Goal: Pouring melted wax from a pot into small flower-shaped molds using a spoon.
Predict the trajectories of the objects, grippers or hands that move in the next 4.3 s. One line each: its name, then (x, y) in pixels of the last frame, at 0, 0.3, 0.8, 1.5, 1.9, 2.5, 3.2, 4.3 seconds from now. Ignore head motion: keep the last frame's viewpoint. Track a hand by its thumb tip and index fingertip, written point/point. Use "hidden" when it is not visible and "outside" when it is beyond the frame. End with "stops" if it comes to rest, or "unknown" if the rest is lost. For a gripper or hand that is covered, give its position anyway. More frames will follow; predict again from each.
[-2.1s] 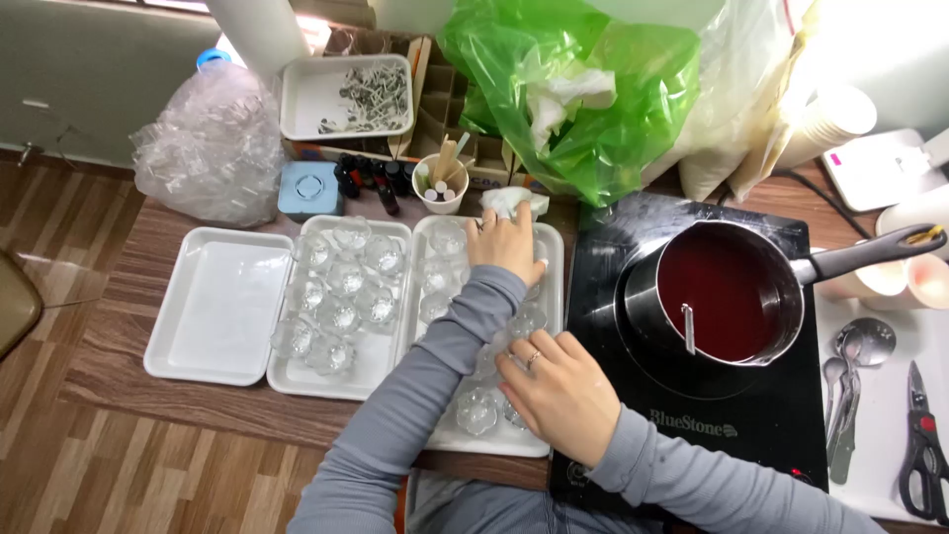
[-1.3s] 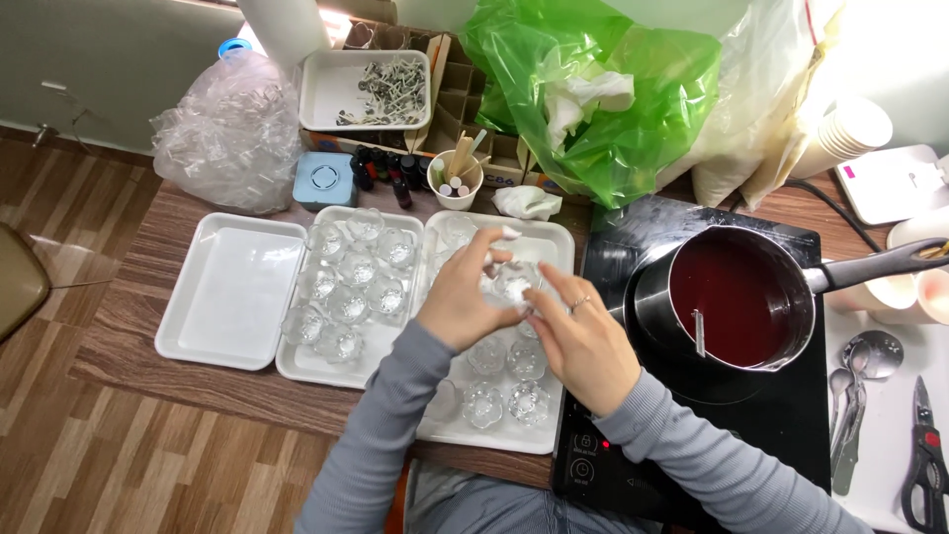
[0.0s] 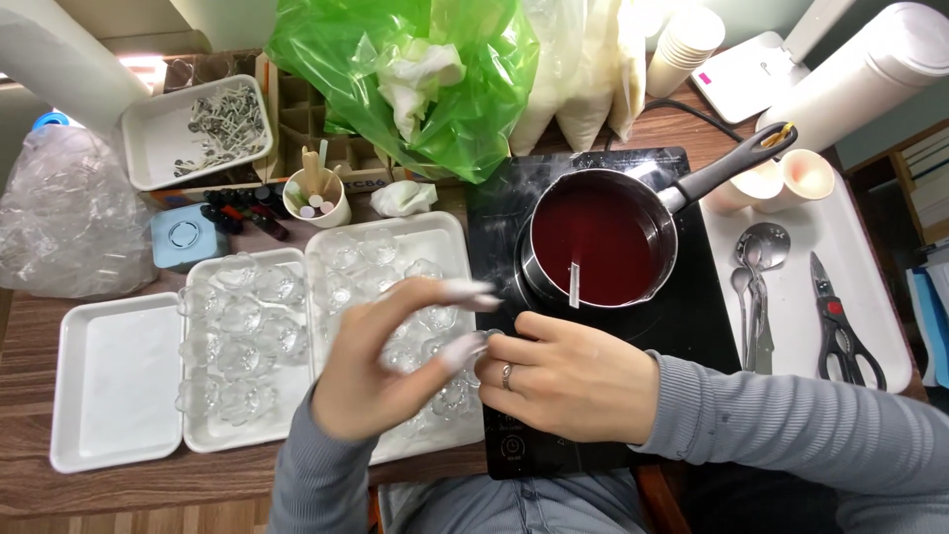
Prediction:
clear flower-shaped mold: (477, 360) (469, 355) (468, 344) (487, 334) (495, 350) (548, 311) (563, 270) (516, 293)
long metal spoon with textured handle: (574, 282) (574, 282) (574, 282) (574, 282) (574, 282) (574, 282) hidden (664, 244)
left hand: (470, 341)/(467, 271) (571, 329)/(587, 282) (571, 310)/(587, 289) (581, 240)/(594, 234) (575, 226)/(606, 219) (539, 164)/(596, 205) (576, 311)/(553, 238) (533, 325)/(495, 267)
right hand: (512, 402)/(499, 384) (513, 388)/(495, 367) (512, 376)/(495, 361) (521, 370)/(505, 351) (533, 388)/(517, 368) (582, 336)/(581, 322) (583, 315)/(581, 280) (717, 222)/(714, 222)

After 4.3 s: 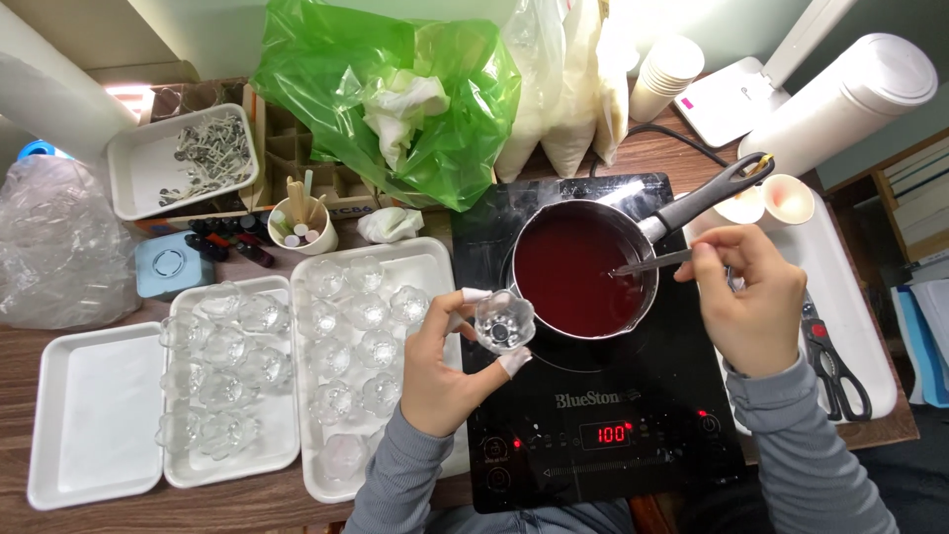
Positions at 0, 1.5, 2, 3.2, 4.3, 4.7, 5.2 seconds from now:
clear flower-shaped mold: (504, 320) (541, 272) (563, 259) (510, 296) (550, 272) stops
long metal spoon with textured handle: (652, 264) (687, 234) (674, 243) (630, 276) (675, 240) (658, 248) (657, 251)
left hand: (521, 353)/(483, 295) (549, 299)/(522, 243) (576, 287)/(551, 232) (517, 326)/(493, 271) (556, 301)/(535, 248) stops
right hand: (703, 245)/(701, 245) (811, 229)/(794, 229) (808, 241)/(795, 253) (706, 268)/(699, 269) (795, 236)/(779, 236) (775, 241)/(763, 242) (785, 248)/(773, 259)

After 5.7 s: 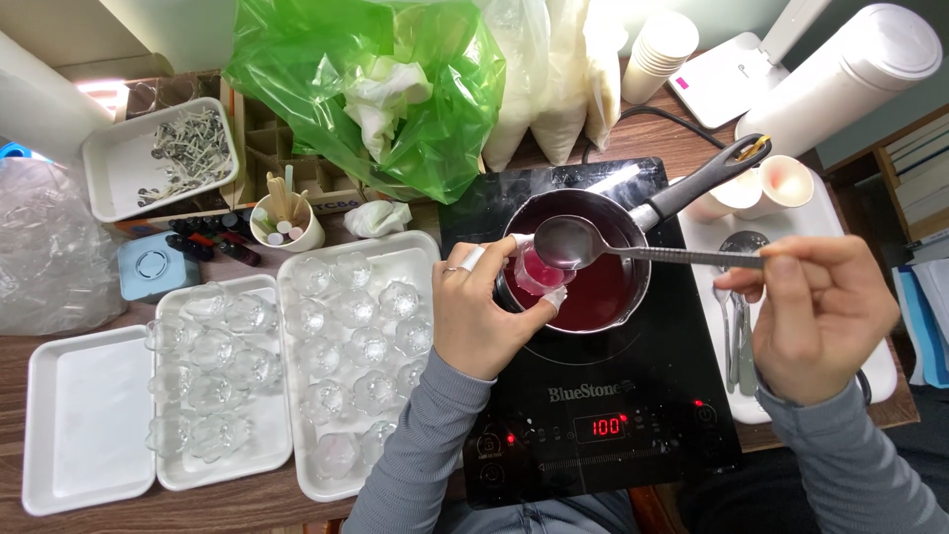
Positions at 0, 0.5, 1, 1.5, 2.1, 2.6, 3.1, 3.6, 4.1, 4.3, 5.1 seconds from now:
clear flower-shaped mold: (541, 268) (534, 274) (520, 273) (508, 283) (515, 285) (534, 277) (537, 276) (513, 281) (499, 290) (503, 289) (533, 279)
long metal spoon with textured handle: (649, 254) (646, 260) (660, 255) (622, 271) (648, 260) (655, 242) (637, 284) (655, 255) (618, 278) (627, 270) (677, 241)
left hand: (556, 299)/(526, 246) (547, 305)/(521, 250) (534, 305)/(502, 250) (522, 313)/(493, 257) (526, 315)/(500, 262) (549, 305)/(518, 254) (551, 304)/(516, 249) (527, 313)/(498, 259) (515, 321)/(480, 270) (517, 320)/(484, 270) (547, 309)/(519, 253)
right hand: (785, 255)/(775, 265) (785, 264)/(777, 271) (764, 269)/(742, 268) (713, 273)/(696, 268) (743, 265)/(727, 257) (783, 238)/(757, 239) (778, 306)/(768, 292) (762, 264)/(744, 264) (711, 278)/(695, 271) (723, 272)/(707, 266) (806, 244)/(779, 244)

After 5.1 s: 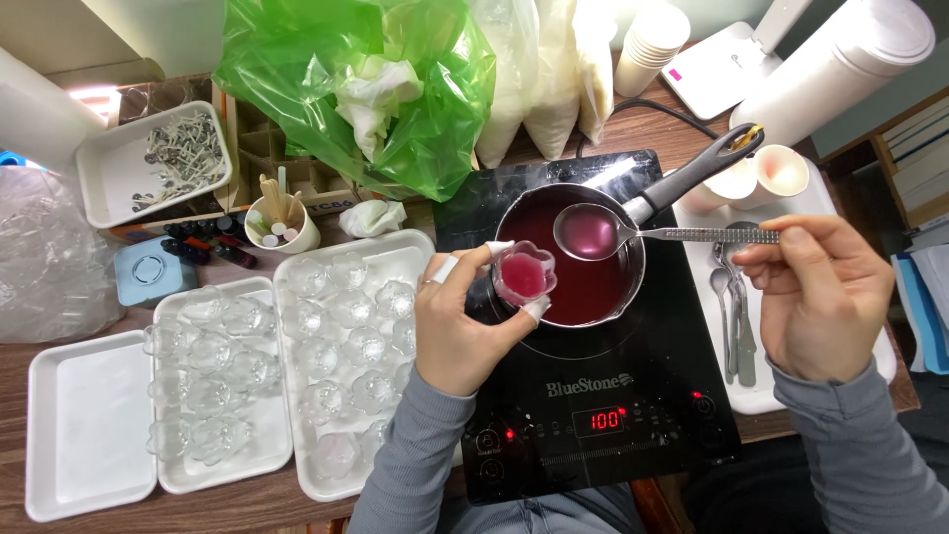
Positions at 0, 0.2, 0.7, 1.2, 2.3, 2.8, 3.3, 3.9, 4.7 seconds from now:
clear flower-shaped mold: (523, 274) (535, 269) (540, 266) (532, 267) (518, 260) (536, 262) (541, 257) (533, 259) (515, 261)
long metal spoon with textured handle: (669, 233) (651, 240) (633, 280) (674, 228) (660, 236) (659, 224) (640, 245) (672, 228) (624, 261)
left hand: (539, 304)/(508, 249) (550, 297)/(523, 244) (553, 294)/(521, 241) (545, 299)/(521, 246) (534, 292)/(502, 236) (552, 290)/(520, 237) (557, 285)/(520, 230) (546, 291)/(517, 238) (535, 293)/(496, 237)
right hand: (797, 232)/(770, 233) (777, 236)/(754, 237) (768, 311)/(761, 300) (790, 242)/(771, 239) (768, 234)/(749, 236) (788, 210)/(761, 212) (776, 239)/(754, 231) (817, 229)/(790, 232) (715, 254)/(698, 253)

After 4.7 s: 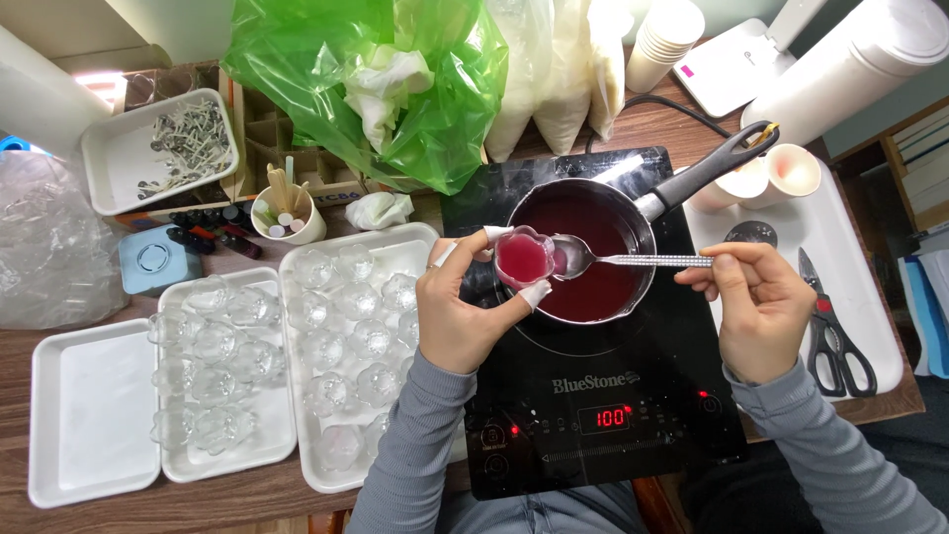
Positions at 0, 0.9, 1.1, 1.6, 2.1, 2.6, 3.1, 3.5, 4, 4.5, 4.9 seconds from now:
clear flower-shaped mold: (523, 257) (527, 257) (528, 258) (542, 257) (543, 256) (541, 257) (525, 256) (519, 255) (523, 255) (541, 254) (542, 254)
long metal spoon with textured handle: (632, 260) (663, 239) (679, 229) (654, 232) (649, 242) (631, 276) (671, 229) (640, 258) (665, 234) (661, 217) (648, 237)
left hand: (543, 289)/(505, 232) (540, 290)/(506, 238) (541, 289)/(510, 235) (558, 285)/(529, 232) (559, 285)/(524, 228) (557, 284)/(520, 230) (542, 288)/(509, 232) (538, 286)/(505, 232) (541, 285)/(508, 229) (559, 282)/(528, 225) (558, 282)/(524, 227)
right hand: (724, 254)/(707, 253) (766, 238)/(747, 238) (793, 228)/(771, 231) (779, 222)/(754, 221) (793, 239)/(777, 231) (757, 320)/(760, 302) (790, 236)/(771, 244) (732, 257)/(720, 255) (773, 231)/(754, 229) (793, 201)/(767, 206) (790, 229)/(769, 229)

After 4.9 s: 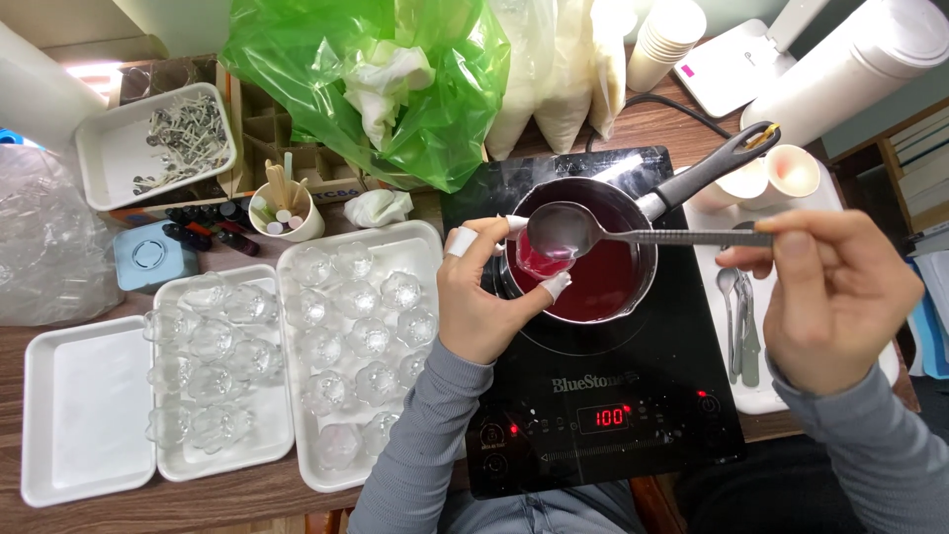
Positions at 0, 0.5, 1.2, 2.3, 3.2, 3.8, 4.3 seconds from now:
clear flower-shaped mold: (544, 252) (540, 254) (506, 256) (379, 249) (390, 244) stops
long metal spoon with textured handle: (651, 236) (635, 280) (683, 215) (694, 199) (680, 212) (678, 215) (671, 216)
left hand: (560, 281)/(526, 225) (555, 282)/(523, 228) (524, 289)/(488, 231) (393, 275)/(363, 236) (405, 266)/(376, 234) (406, 265)/(377, 241) (409, 265)/(377, 242)
right hand: (795, 229)/(774, 228) (756, 338)/(767, 325) (809, 226)/(791, 232) (795, 242)/(776, 234) (778, 244)/(760, 239) (773, 245)/(756, 242) (772, 243)/(751, 239)

